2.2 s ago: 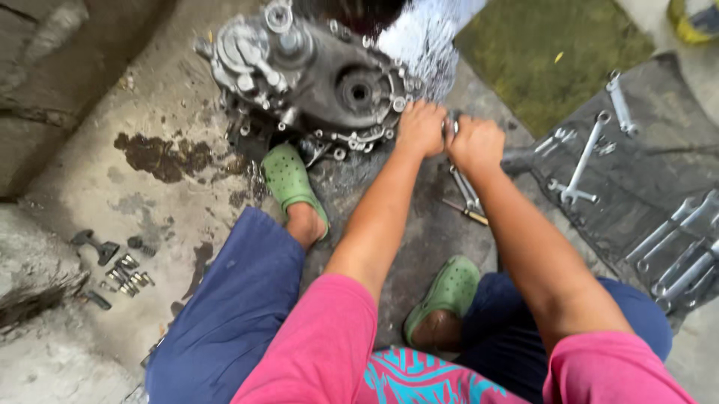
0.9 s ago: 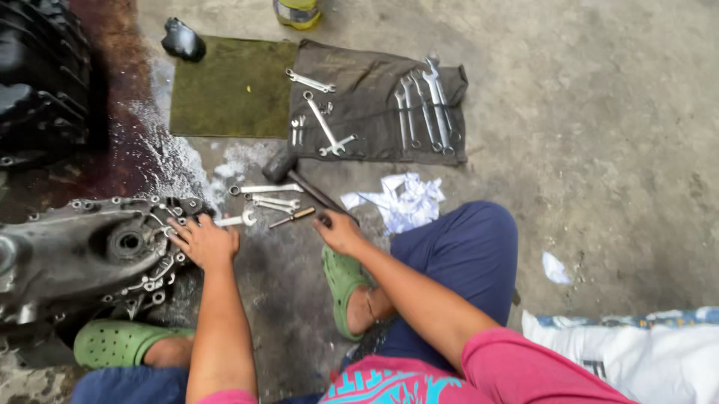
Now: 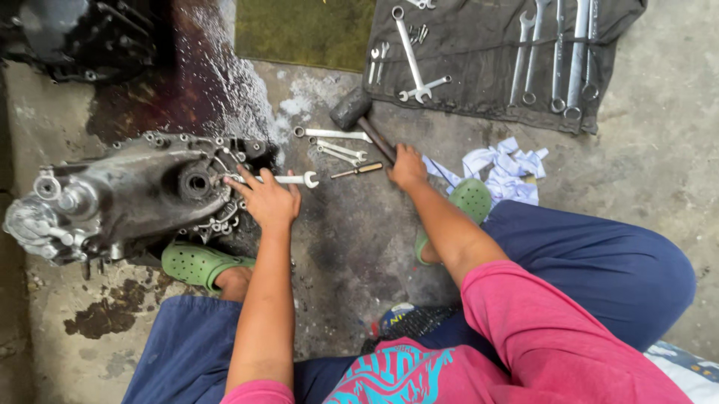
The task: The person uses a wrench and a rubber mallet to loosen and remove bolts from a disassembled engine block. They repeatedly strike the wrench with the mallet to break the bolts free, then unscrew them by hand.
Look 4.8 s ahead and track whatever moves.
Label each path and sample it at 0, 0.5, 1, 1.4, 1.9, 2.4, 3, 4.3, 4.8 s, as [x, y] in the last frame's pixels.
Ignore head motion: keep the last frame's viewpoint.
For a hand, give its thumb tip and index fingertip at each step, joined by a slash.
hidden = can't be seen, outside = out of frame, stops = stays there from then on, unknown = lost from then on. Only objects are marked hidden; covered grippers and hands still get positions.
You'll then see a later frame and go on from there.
silver combination wrench: [275, 180] [282, 176] [280, 174] [282, 217] [275, 213] [290, 218] stops
black rubber mallet: [372, 132] [345, 121] [313, 143] [323, 202] [368, 181] [268, 190] [274, 195] [274, 193] [275, 200]
left hand: [291, 176]/[266, 175] [297, 185]/[247, 159] [293, 189]/[249, 164] [295, 234]/[255, 202] [266, 206]/[286, 203] [279, 212]/[312, 206] [275, 204]/[302, 206] stops
right hand: [383, 167]/[396, 144] [330, 153]/[347, 161] [302, 173]/[312, 176] [306, 232]/[315, 237] [359, 191]/[369, 215] [280, 197]/[300, 197] [279, 202]/[299, 198] [275, 204]/[296, 198] [270, 209]/[293, 199]

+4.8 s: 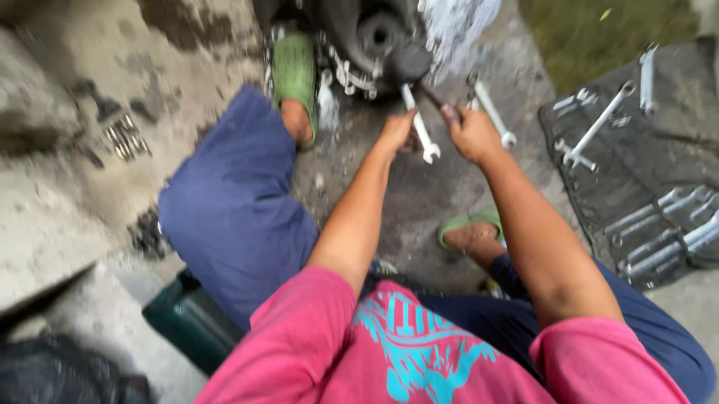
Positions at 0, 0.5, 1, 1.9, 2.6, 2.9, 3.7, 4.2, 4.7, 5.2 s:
silver combination wrench: [418, 121] [415, 114] [416, 116] [406, 122] [401, 125] [394, 126] [378, 134] [374, 136] [368, 135] [363, 126]
black rubber mallet: [434, 99] [500, 162] [492, 185] [471, 210] [549, 197] [513, 218] [447, 198] [441, 205] [453, 210] [495, 175]
left hand: [422, 100]/[427, 123] [422, 96]/[423, 109] [420, 95]/[420, 113] [414, 101]/[413, 119] [408, 102]/[407, 123] [403, 103]/[403, 123] [395, 104]/[399, 120] [391, 112]/[369, 124] [388, 110]/[361, 124] [359, 118]/[360, 139]
right hand: [439, 100]/[449, 114] [510, 162]/[491, 185] [510, 175]/[491, 196] [493, 205]/[481, 224] [524, 198]/[514, 223] [505, 210]/[509, 224] [446, 212]/[453, 221] [433, 212]/[442, 223] [442, 206]/[452, 218] [486, 180]/[485, 188]

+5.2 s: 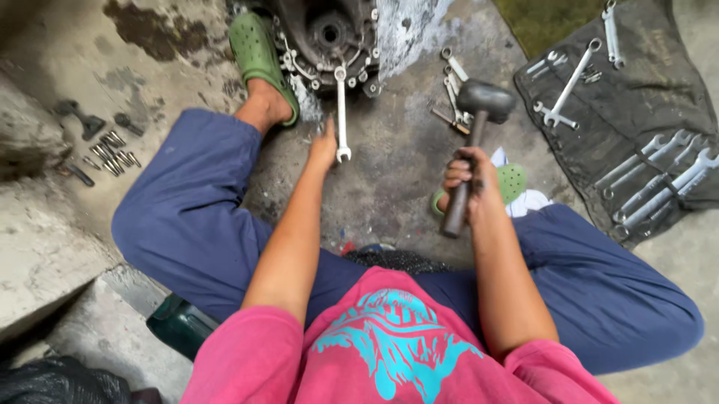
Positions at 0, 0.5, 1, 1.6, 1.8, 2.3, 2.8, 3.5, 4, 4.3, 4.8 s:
silver combination wrench: [342, 114] [340, 114] [385, 97] [383, 110] [383, 110] [377, 113] [366, 119] [362, 122] [353, 124] [344, 123] [352, 114]
black rubber mallet: [474, 141] [465, 149] [474, 148] [449, 155] [531, 133] [566, 143] [548, 141] [560, 164] [543, 175] [435, 163] [525, 157]
left hand: [336, 106]/[341, 128] [337, 108]/[352, 134] [393, 76]/[387, 101] [387, 88]/[362, 106] [385, 88]/[360, 110] [380, 88]/[357, 110] [373, 93]/[348, 118] [368, 97]/[344, 122] [362, 97]/[335, 119] [357, 97]/[326, 118] [356, 104]/[363, 133]
right hand: [466, 148]/[467, 156] [454, 153]/[454, 159] [463, 156]/[466, 167] [448, 167]/[459, 178] [513, 142]/[517, 156] [541, 147]/[548, 161] [525, 150]/[531, 160] [505, 161]/[509, 176] [495, 173]/[498, 183] [422, 183]/[432, 191] [516, 154]/[518, 164]

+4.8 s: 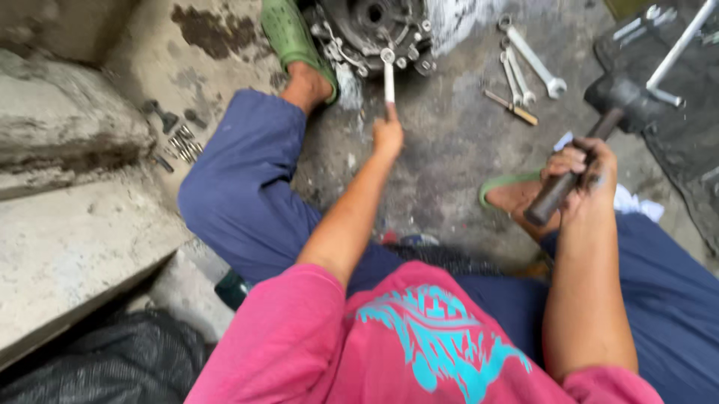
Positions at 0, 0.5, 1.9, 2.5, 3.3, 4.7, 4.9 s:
silver combination wrench: [390, 99] [462, 52] [462, 51] [461, 50] [463, 41] [436, 80] [428, 86]
black rubber mallet: [593, 140] [596, 122] outside [618, 92] [548, 111] [685, 144] [519, 177]
left hand: [394, 88]/[402, 118] [471, 32]/[465, 46] [484, 87]/[489, 79] [496, 90]/[482, 83] [456, 4]/[462, 17] [439, 50]/[434, 64] [437, 54]/[431, 69]
right hand: [582, 137]/[584, 148] [576, 132]/[576, 144] [517, 29]/[528, 19] [597, 119]/[611, 121] [543, 109]/[538, 139] [628, 143]/[625, 163] [510, 191]/[518, 197]

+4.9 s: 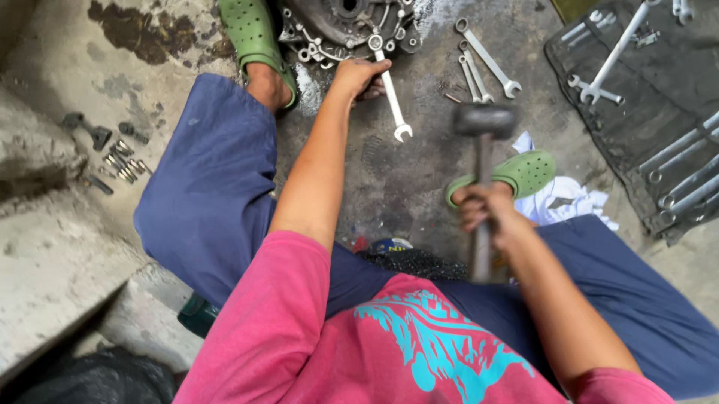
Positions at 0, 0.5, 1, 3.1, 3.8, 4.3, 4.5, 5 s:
silver combination wrench: [390, 89] [382, 95] [369, 103] [388, 94] [378, 95] [375, 93] [374, 92] [369, 89]
black rubber mallet: [483, 177] [480, 177] [473, 170] outside outside outside [415, 68] [410, 79]
left hand: [397, 55]/[391, 70] [393, 60]/[383, 74] [385, 65]/[374, 78] [402, 97]/[419, 120] [389, 99]/[410, 127] [386, 97]/[407, 128] [386, 97]/[404, 129] [381, 94]/[399, 124]
right hand: [476, 191]/[483, 197] [469, 197]/[477, 204] [475, 183]/[485, 195] outside [415, 38]/[426, 36] outside [416, 84]/[426, 66] [410, 98]/[420, 76]

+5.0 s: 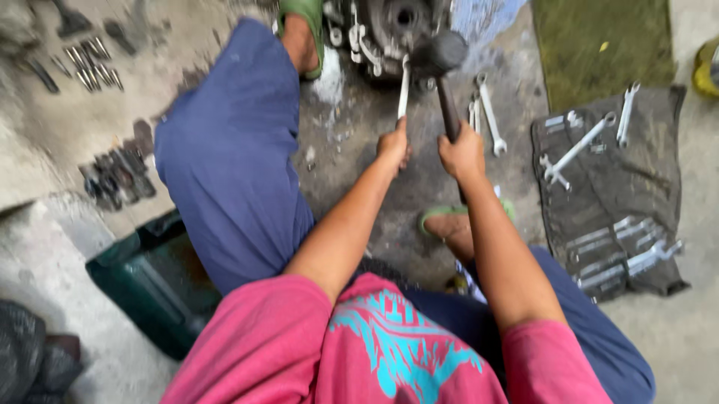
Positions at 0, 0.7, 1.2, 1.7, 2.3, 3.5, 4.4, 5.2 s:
silver combination wrench: [402, 101] [403, 104] [405, 107] [447, 96] [445, 96] [451, 87] [451, 87] [452, 98]
black rubber mallet: [448, 107] [457, 98] [484, 146] [496, 162] [473, 164] [429, 145] [474, 140] [553, 173]
left hand: [405, 110]/[410, 143] [407, 106]/[413, 134] [414, 95]/[412, 122] [451, 74]/[453, 110] [445, 84]/[459, 112] [554, 179]/[543, 167] [465, 162]/[446, 158] [460, 96]/[454, 116]
right hand: [443, 122]/[456, 108] [449, 122]/[463, 113] [472, 164]/[483, 157] [477, 174]/[488, 177] [458, 169]/[463, 177] [422, 154]/[403, 158] [479, 158]/[487, 156] [524, 189]/[530, 194]

